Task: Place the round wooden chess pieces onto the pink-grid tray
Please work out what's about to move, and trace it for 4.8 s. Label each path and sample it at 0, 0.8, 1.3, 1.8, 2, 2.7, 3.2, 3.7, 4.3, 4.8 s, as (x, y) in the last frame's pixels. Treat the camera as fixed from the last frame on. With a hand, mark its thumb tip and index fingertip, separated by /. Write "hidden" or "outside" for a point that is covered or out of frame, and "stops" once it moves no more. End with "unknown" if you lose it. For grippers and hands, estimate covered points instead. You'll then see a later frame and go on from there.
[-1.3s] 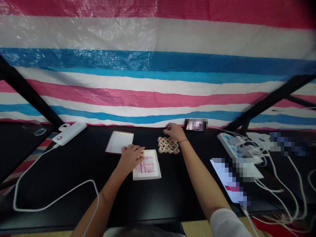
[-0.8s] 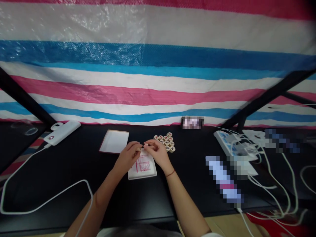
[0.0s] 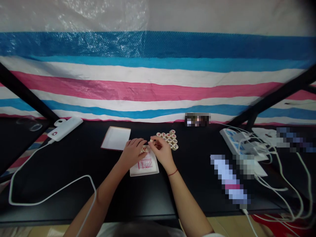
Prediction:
round wooden chess piece: (151, 142) (144, 150) stops
round wooden chess piece: hidden hidden (172, 126) (149, 143) (157, 140) (151, 148) (151, 150) stops
round wooden chess piece: hidden hidden hidden hidden hidden hidden hidden hidden (155, 133) (142, 145)
left hand: (145, 151)/(147, 143) (145, 152)/(148, 145) (144, 153)/(148, 150) (149, 146)/(151, 140) (149, 151)/(150, 148) (150, 153)/(149, 148) (146, 154)/(147, 145) (149, 154)/(148, 144) (146, 148)/(147, 140) (132, 154)/(133, 152)
right hand: (150, 142)/(150, 140) (164, 135)/(161, 133) (170, 129)/(170, 128) (147, 143)/(149, 141) (157, 138)/(157, 137) (152, 148)/(148, 147) (150, 152)/(148, 152) (157, 134)/(157, 129) (154, 132)/(154, 132) (141, 145)/(141, 142)

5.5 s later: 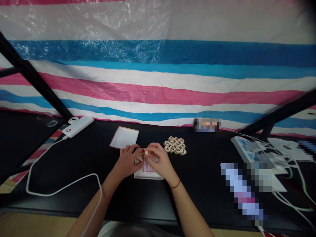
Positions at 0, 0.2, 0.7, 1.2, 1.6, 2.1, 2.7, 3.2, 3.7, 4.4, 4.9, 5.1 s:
round wooden chess piece: (147, 153) (141, 158) (140, 159) (140, 159) (140, 159) hidden hidden hidden hidden hidden hidden hidden
round wooden chess piece: hidden hidden hidden hidden hidden (144, 149) (144, 160) (144, 159) hidden hidden hidden hidden
round wooden chess piece: hidden hidden hidden hidden (171, 132) (150, 146) (157, 145) (152, 151) (145, 158) stops
left hand: (140, 161)/(144, 150) (136, 161)/(142, 148) (135, 158)/(141, 146) (145, 160)/(147, 147) (144, 157)/(147, 144) (146, 150)/(148, 147) (145, 164)/(145, 162) (145, 161)/(149, 151) (144, 165)/(149, 147) (144, 161)/(149, 147) (144, 162)/(148, 147) (147, 160)/(148, 144)
right hand: (147, 155)/(144, 151) (143, 161)/(138, 158) (141, 162)/(139, 161) (170, 137)/(170, 136) (167, 136)/(168, 133) (149, 148)/(150, 143) (156, 145)/(156, 143) (152, 153)/(151, 150) (147, 162)/(145, 162) (175, 136)/(174, 132) (175, 139)/(174, 136) (170, 135)/(170, 129)

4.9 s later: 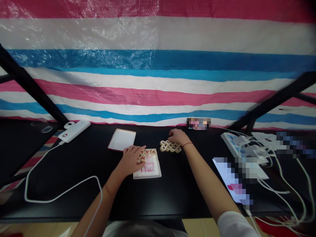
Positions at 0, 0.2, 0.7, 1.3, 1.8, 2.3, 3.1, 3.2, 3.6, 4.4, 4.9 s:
round wooden chess piece: hidden (168, 134) (148, 155) hidden hidden hidden hidden hidden hidden hidden hidden
round wooden chess piece: (171, 134) (168, 132) (155, 148) (160, 144) (154, 152) (152, 159) stops
round wooden chess piece: hidden hidden (177, 139) (177, 139) (177, 139) (177, 139) (177, 139) (177, 139) (176, 138) (175, 136) (157, 146)
left hand: (142, 162)/(146, 148) (145, 159)/(145, 144) (148, 156)/(151, 153) (149, 162)/(149, 162) (149, 164)/(151, 153) (146, 164)/(152, 151) (148, 159)/(151, 151) (148, 164)/(151, 151) (148, 164)/(149, 150) (148, 158)/(150, 150) (153, 158)/(154, 146)
right hand: (170, 139)/(169, 136) (166, 134)/(166, 129) (152, 149)/(151, 144) (156, 146)/(155, 144) (153, 156)/(149, 152) (151, 162)/(149, 161) (152, 165)/(148, 161) (156, 162)/(151, 156) (174, 136)/(176, 134) (174, 138)/(173, 137) (156, 146)/(155, 142)

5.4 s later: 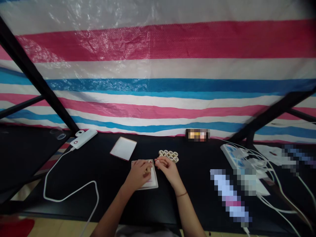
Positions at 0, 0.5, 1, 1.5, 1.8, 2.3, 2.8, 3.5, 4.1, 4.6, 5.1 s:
round wooden chess piece: (157, 162) (158, 167) (150, 169) (151, 166) (149, 162) stops
round wooden chess piece: hidden (161, 152) (161, 152) (161, 152) (160, 151) (159, 149) (143, 162) (150, 168) (149, 170) (138, 173) (138, 171)
left hand: (148, 172)/(152, 168) (151, 172)/(153, 162) (140, 172)/(145, 161) (143, 173)/(147, 160) (142, 169)/(145, 160) (145, 169)/(147, 157) (135, 171)/(138, 165) (137, 179)/(143, 173) (137, 176)/(140, 176) (134, 175)/(137, 172) (139, 184)/(136, 179)
right hand: (156, 162)/(157, 160) (155, 169)/(156, 165) (152, 173)/(149, 171) (153, 171)/(151, 167) (160, 151)/(160, 148) (158, 149)/(158, 145) (142, 162)/(143, 156) (148, 167)/(148, 165) (148, 172)/(146, 170) (141, 177)/(137, 177) (142, 174)/(138, 174)

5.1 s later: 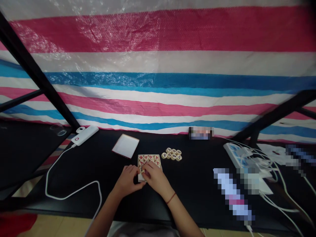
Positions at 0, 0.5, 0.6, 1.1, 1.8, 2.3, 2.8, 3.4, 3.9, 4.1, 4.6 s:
round wooden chess piece: hidden hidden hidden (156, 153) (148, 163) (147, 162) hidden hidden hidden hidden hidden
round wooden chess piece: (168, 150) (168, 147) (168, 146) (156, 150) (159, 161) (155, 164) (147, 163) stops
round wooden chess piece: hidden hidden hidden hidden (174, 151) (174, 151) (174, 151) (173, 149) (172, 147) (173, 148) (157, 156)
left hand: (142, 181)/(139, 177) (143, 177)/(140, 174) (144, 175)/(141, 171) (142, 165)/(142, 156) (151, 165)/(150, 164) (148, 164)/(150, 158) (142, 166)/(150, 154) (144, 166)/(151, 157) (144, 166)/(151, 157) (145, 166)/(151, 158) (156, 161)/(159, 152)
right hand: (145, 172)/(142, 173) (167, 147)/(168, 147) (166, 148)/(167, 147) (155, 147)/(156, 145) (158, 160)/(159, 161) (155, 166)/(151, 161) (151, 166)/(147, 164) (171, 147)/(172, 146) (171, 149)/(172, 148) (171, 150)/(172, 148) (155, 157)/(154, 156)

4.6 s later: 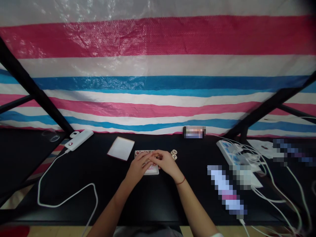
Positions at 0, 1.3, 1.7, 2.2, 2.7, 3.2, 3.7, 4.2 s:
round wooden chess piece: (151, 157) (149, 163) stops
round wooden chess piece: (174, 152) (174, 152) (174, 152) hidden hidden hidden (174, 151) (168, 148)
left hand: (151, 162)/(154, 153) (148, 167)/(148, 153) (147, 168)/(149, 154) (147, 164)/(150, 157) (144, 165)/(147, 161) stops
right hand: (149, 158)/(149, 157) (152, 166)/(147, 165) (152, 166)/(150, 166) (164, 151)/(160, 150) (159, 149)/(160, 148) (165, 159)/(162, 155) (174, 148)/(175, 150) (167, 149)/(165, 146)

